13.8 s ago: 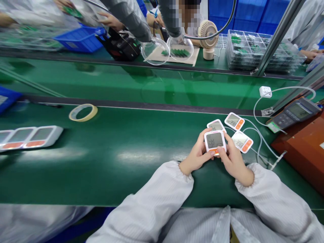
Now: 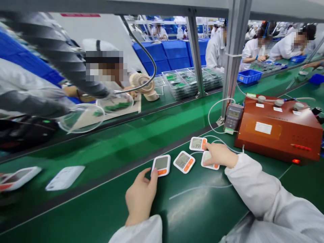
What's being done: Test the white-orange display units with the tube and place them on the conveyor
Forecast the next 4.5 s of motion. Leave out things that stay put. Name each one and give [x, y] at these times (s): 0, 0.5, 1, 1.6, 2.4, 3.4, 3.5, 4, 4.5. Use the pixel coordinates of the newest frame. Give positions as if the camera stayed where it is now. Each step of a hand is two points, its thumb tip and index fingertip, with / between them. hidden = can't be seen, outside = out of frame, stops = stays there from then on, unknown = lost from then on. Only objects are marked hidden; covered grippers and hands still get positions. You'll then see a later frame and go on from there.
white-orange display unit: [184, 162] [184, 162] [184, 162] [183, 164] [182, 160] [177, 176] [177, 176] [135, 174] [122, 179]
white-orange display unit: [210, 161] [187, 173] [174, 170] [139, 172] [143, 173] stops
left hand: [156, 169]/[152, 170] [192, 179]/[187, 162] [178, 177]/[180, 165] [136, 176]/[138, 172] [188, 174]/[183, 162] [183, 180]/[178, 159] [183, 180]/[178, 159] [146, 174]/[137, 164] [112, 184]/[115, 182]
right hand: [203, 165]/[205, 152] [188, 162]/[189, 164] [194, 173]/[195, 177] [191, 162]/[192, 152] [190, 161]/[190, 157] [190, 169]/[191, 173] [190, 170]/[193, 173] [188, 172]/[186, 163] [199, 154]/[198, 139]

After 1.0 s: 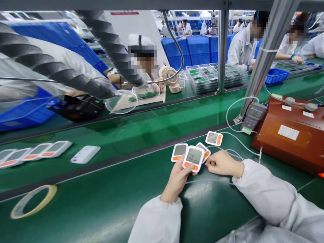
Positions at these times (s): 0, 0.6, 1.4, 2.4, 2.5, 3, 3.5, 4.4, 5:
white-orange display unit: [204, 152] [200, 154] [199, 150] [196, 163] [196, 163] [162, 154] [148, 157] stops
white-orange display unit: [214, 138] [214, 138] [214, 138] [214, 138] [214, 138] [214, 138] [213, 139] [199, 157] [197, 162]
white-orange display unit: [193, 158] [162, 154] [166, 155] stops
thin translucent air tube: [240, 142] [240, 142] [240, 142] [240, 142] [240, 142] [240, 142] [240, 142] [236, 153] [236, 150]
left hand: [196, 164]/[197, 154] [159, 157]/[160, 154] [203, 164]/[199, 153] [200, 168]/[195, 149] [200, 169]/[196, 149] [169, 156]/[161, 147] [141, 160]/[142, 158] [203, 163]/[202, 153] [203, 164]/[200, 152]
right hand: [208, 164]/[210, 168] [206, 154]/[207, 145] [206, 153]/[205, 149] [205, 160]/[205, 163] [205, 161]/[207, 164] [203, 162]/[201, 154] [214, 148]/[215, 133] [204, 162]/[201, 149] [207, 157]/[204, 161]

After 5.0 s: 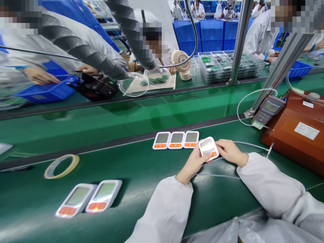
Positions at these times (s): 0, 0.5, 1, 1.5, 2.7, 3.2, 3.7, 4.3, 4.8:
white-orange display unit: [191, 139] [191, 139] [191, 139] [188, 140] [166, 107] stops
white-orange display unit: [161, 140] [161, 140] [159, 140] [160, 141] [161, 142] [188, 112] [189, 104] stops
white-orange display unit: [209, 148] [208, 148] [211, 140] [200, 137] [177, 106] stops
white-orange display unit: [176, 140] [176, 140] [176, 140] [176, 140] [177, 136] [199, 110] [200, 102] stops
white-orange display unit: [104, 196] [104, 196] [104, 196] [104, 196] [104, 196] [104, 196] [104, 196] [104, 196] [133, 183]
thin translucent air tube: [244, 143] [239, 138] [239, 138] [239, 138] [239, 138] [239, 140] [238, 143] [237, 145] [238, 147]
left hand: [212, 152]/[208, 140] [213, 154]/[206, 137] [168, 139]/[171, 136] [165, 138]/[164, 134] [160, 136]/[161, 134] [167, 135]/[168, 132] [169, 136]/[171, 134] [168, 143]/[167, 140] [150, 174]/[137, 166]
right hand: [215, 146]/[212, 150] [215, 143]/[213, 135] [216, 140]/[216, 134] [193, 148]/[191, 134] [174, 152]/[170, 136] [200, 115]/[195, 108] [203, 116]/[201, 109] [214, 143]/[213, 141] [215, 146]/[210, 146]

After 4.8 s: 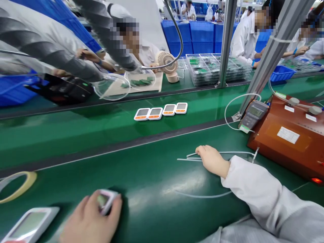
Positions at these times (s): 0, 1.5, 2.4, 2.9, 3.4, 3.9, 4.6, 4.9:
white-orange display unit: [105, 202] [193, 151] [194, 153] [192, 150] [198, 144] stops
thin translucent air tube: [225, 153] [227, 150] [227, 151] [226, 149] [230, 148] stops
left hand: [124, 191]/[109, 183] [189, 146]/[193, 140] [192, 148]/[196, 140] [194, 148]/[186, 138] [198, 151]/[192, 137] stops
right hand: [202, 154]/[196, 154] [197, 151]/[196, 154] [198, 152]/[198, 157] [199, 150]/[199, 145] [200, 148]/[201, 135] stops

